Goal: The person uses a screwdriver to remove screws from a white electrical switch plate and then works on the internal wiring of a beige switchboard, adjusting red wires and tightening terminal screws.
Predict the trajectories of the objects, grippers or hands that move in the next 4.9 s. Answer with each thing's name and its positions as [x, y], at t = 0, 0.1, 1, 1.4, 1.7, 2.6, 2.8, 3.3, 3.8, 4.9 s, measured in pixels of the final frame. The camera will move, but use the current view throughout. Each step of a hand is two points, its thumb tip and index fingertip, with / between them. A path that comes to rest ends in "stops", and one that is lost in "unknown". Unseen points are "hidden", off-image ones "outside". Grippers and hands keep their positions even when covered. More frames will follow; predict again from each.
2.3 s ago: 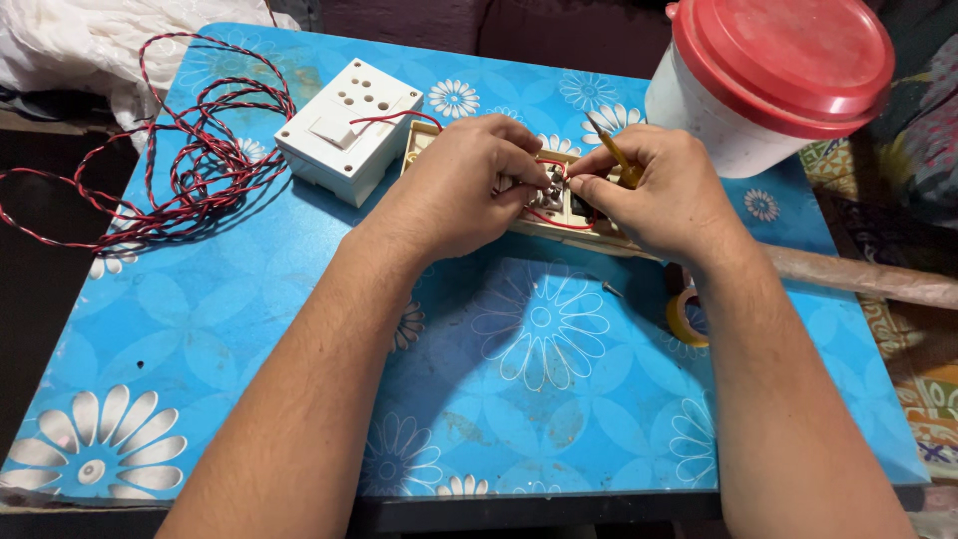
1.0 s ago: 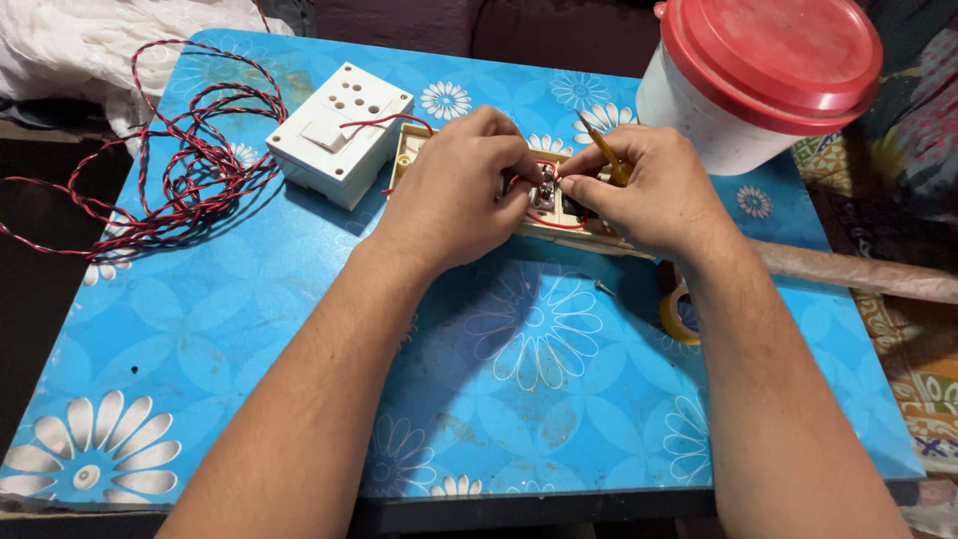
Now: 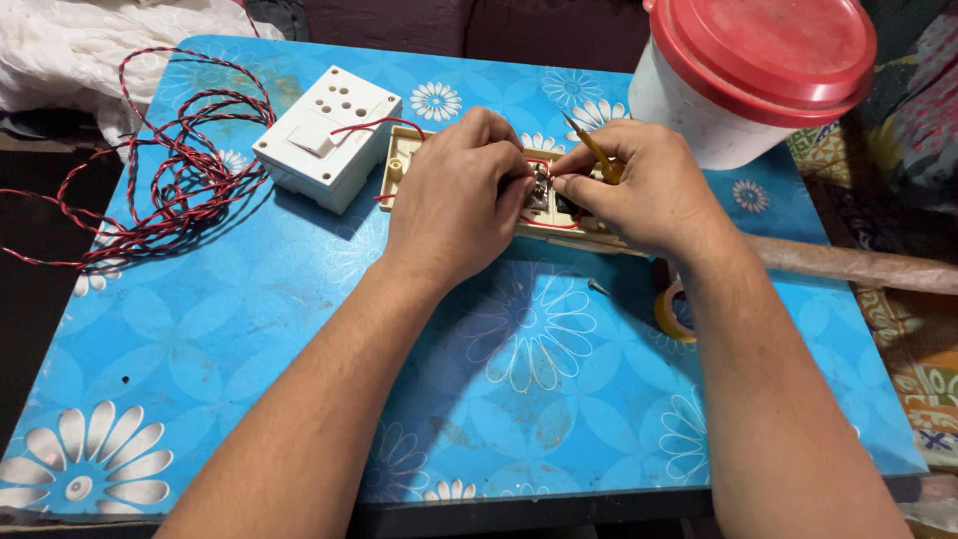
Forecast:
yellow screwdriver: [597, 151] [597, 150] [595, 130] [632, 109] [672, 58] [599, 106] [601, 108] [601, 103] [586, 110] [590, 117]
right hand: [561, 187]/[563, 170] [559, 188]/[563, 171] [587, 150]/[579, 156] [639, 95]/[643, 70] [671, 96]/[663, 57] [585, 115]/[627, 62] [582, 114]/[633, 70] [587, 114]/[639, 69] [564, 128]/[624, 66] [578, 100]/[658, 17]

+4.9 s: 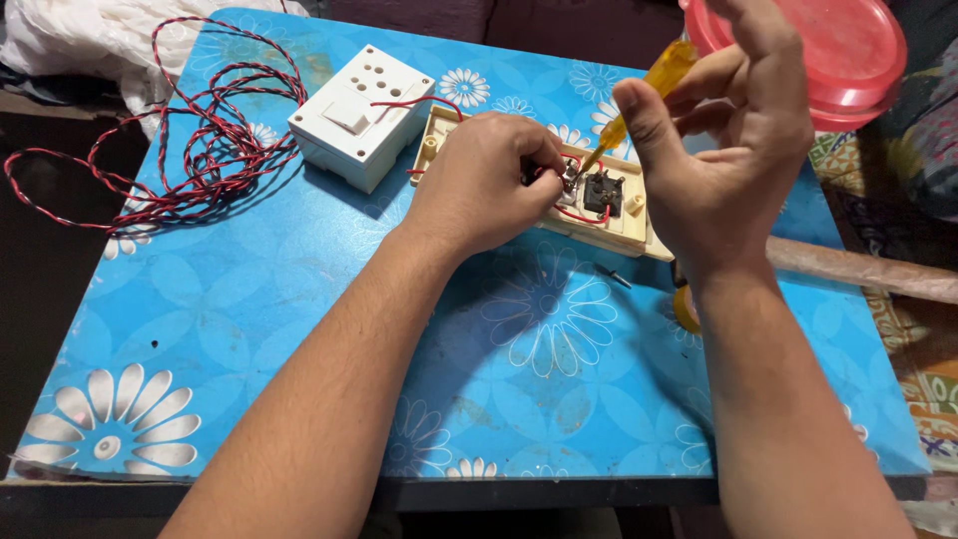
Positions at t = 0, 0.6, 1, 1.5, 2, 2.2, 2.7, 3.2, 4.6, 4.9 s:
yellow screwdriver: [633, 108] [634, 109] [643, 105] [633, 106] [675, 124] [650, 131] [627, 117] [648, 105] [613, 148] [604, 153]
right hand: [623, 90]/[709, 10] [619, 84]/[673, 31] [636, 68]/[709, 29] [624, 79]/[699, 53] [632, 79]/[686, 64] [657, 82]/[674, 47] [618, 120]/[665, 75] [649, 148]/[673, 104] [619, 161]/[692, 102] [593, 149]/[671, 130]

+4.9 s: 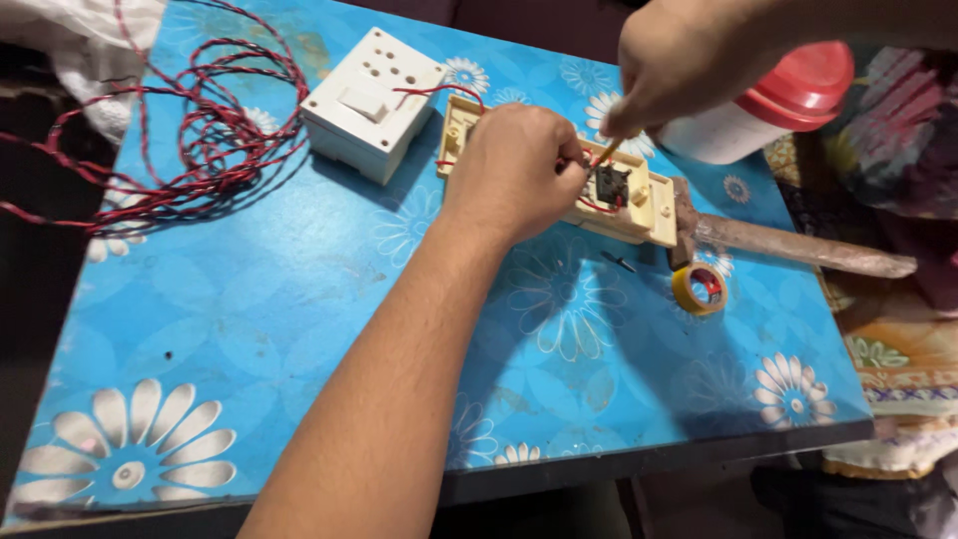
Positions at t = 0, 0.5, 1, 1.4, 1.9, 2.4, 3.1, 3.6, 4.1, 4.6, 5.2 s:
yellow screwdriver: [617, 141] [609, 155] [605, 158] [653, 134] [652, 126] [626, 146] [645, 129] [658, 149] [629, 196] [611, 238] [645, 164]
left hand: [571, 161]/[572, 162] [573, 165]/[568, 165] [574, 166]/[573, 167] [575, 165]/[577, 163] [576, 162]/[576, 159] [574, 161]/[574, 162] [579, 160]/[581, 158] [576, 170]/[578, 171] [573, 166]/[573, 158] [568, 160]/[568, 158] [518, 40]/[519, 25]
right hand: [609, 136]/[679, 120] [639, 165]/[618, 130] [667, 139]/[646, 82] [638, 150]/[693, 111] [647, 162]/[654, 122] [649, 156]/[644, 124] [656, 112]/[713, 115] [634, 169]/[622, 160] [615, 218]/[595, 191] [603, 271]/[571, 180] [602, 229]/[620, 131]

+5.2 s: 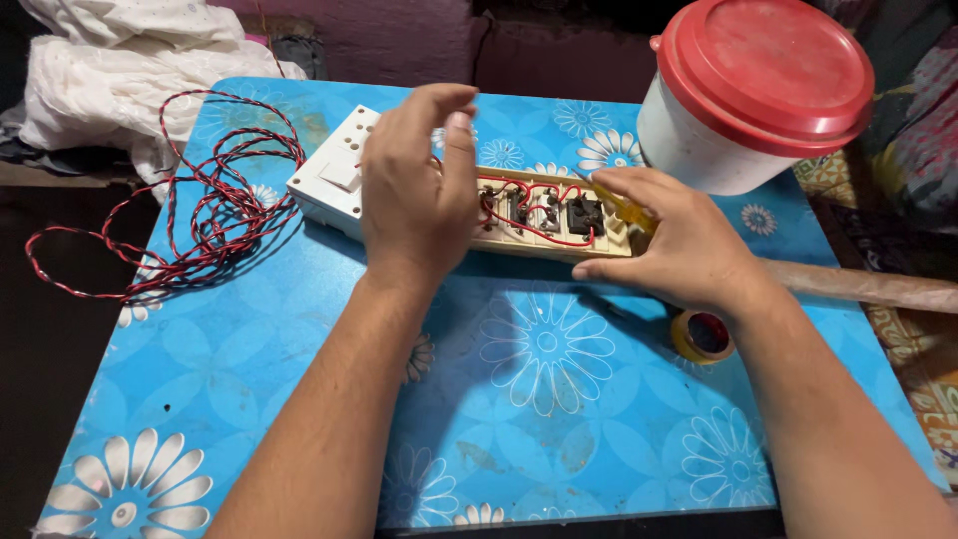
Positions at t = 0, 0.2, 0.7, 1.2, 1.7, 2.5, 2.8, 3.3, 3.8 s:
yellow screwdriver: [626, 210] [625, 202] [644, 185] [693, 155] [689, 160] [674, 158] [676, 147] [668, 159] [664, 156]
beige switchboard plate with red wiring: [521, 210] [517, 210] [520, 208] [559, 159] [559, 160] [562, 151] [564, 132] [559, 135] [554, 140]
left hand: [456, 117]/[463, 101] [386, 91]/[403, 89] [340, 87]/[420, 109] [372, 86]/[404, 70] [421, 108]/[439, 73] [438, 131]/[454, 101] [472, 144]/[451, 89] [483, 139]/[478, 122] [495, 144]/[477, 132]
right hand: [585, 278]/[599, 178] [585, 284]/[597, 167] [594, 252]/[609, 145] [621, 227]/[660, 109] [623, 228]/[652, 122] [621, 218]/[662, 117] [607, 210]/[669, 107] [598, 220]/[652, 121] [596, 222]/[648, 119]

